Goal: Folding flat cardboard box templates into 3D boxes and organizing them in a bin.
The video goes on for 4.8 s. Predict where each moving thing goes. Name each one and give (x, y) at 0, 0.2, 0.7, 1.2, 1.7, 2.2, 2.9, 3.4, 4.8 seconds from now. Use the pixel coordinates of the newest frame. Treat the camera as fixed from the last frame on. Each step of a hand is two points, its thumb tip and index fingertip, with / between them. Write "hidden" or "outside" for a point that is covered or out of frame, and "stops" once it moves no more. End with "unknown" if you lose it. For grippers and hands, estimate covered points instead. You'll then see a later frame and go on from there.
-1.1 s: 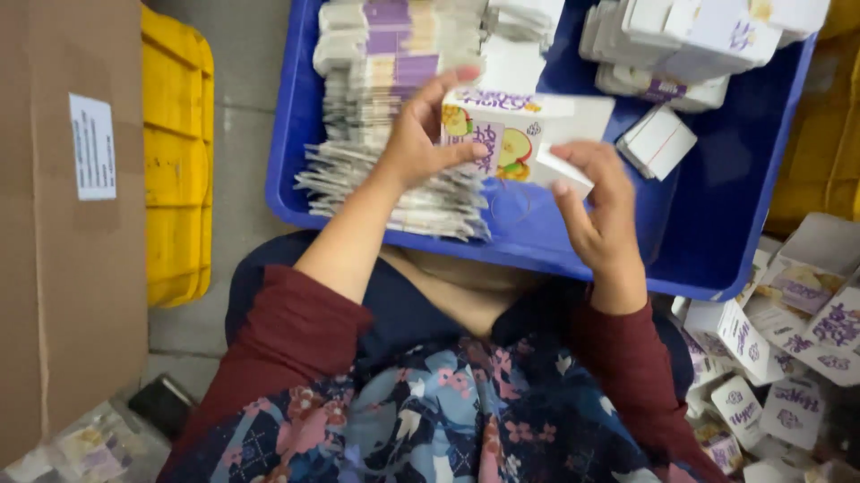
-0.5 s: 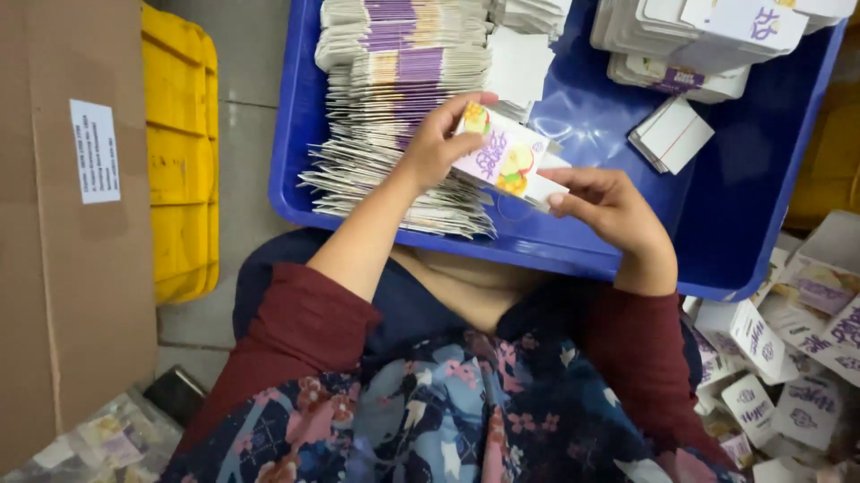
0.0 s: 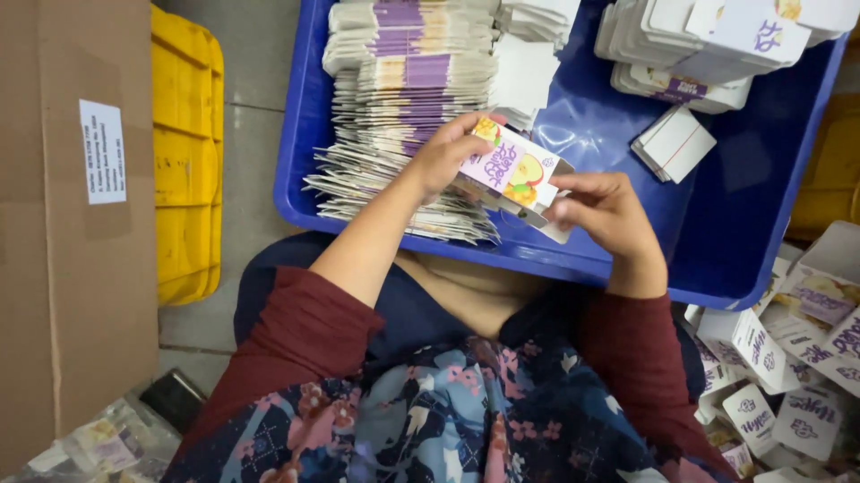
white and purple fruit-print carton: (509, 169) (509, 169) (506, 162) (501, 162) (506, 172) (502, 177) (505, 190) (543, 134) hidden
left hand: (489, 142)/(502, 115) (492, 141)/(501, 118) (488, 133)/(492, 116) (482, 132)/(491, 113) (484, 143)/(498, 121) (483, 153)/(500, 132) (484, 174)/(509, 144) (507, 165)/(491, 102) (434, 117)/(415, 52)
right hand: (553, 204)/(550, 178) (553, 203)/(551, 181) (545, 194)/(549, 180) (514, 198)/(520, 178) (516, 198)/(521, 189) (509, 219)/(500, 216) (519, 231)/(500, 225) (546, 188)/(603, 115) unknown

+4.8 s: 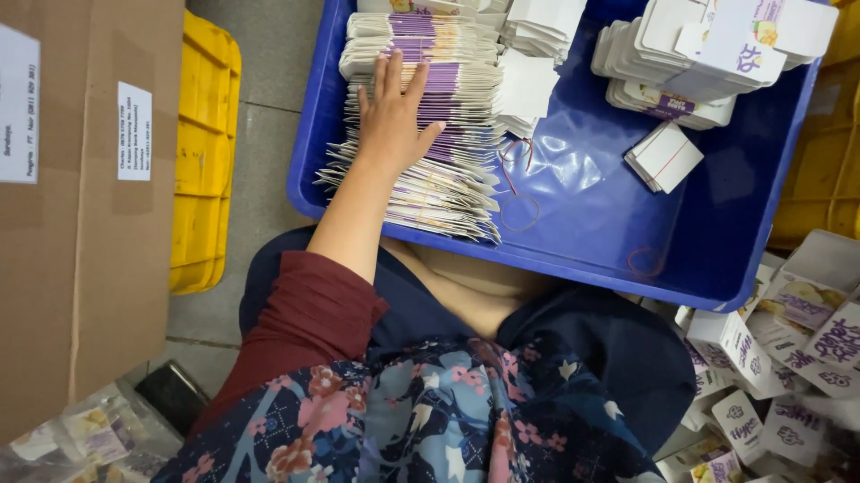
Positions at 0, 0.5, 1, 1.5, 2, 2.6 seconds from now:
white and purple printed carton blank: hidden hidden (419, 101) (424, 106) (451, 82) (528, 163)
left hand: (438, 124)/(422, 62) (406, 102)/(416, 93) (407, 109)/(413, 107) (416, 114)/(412, 116) (421, 73)/(420, 74) (517, 179)/(514, 166)

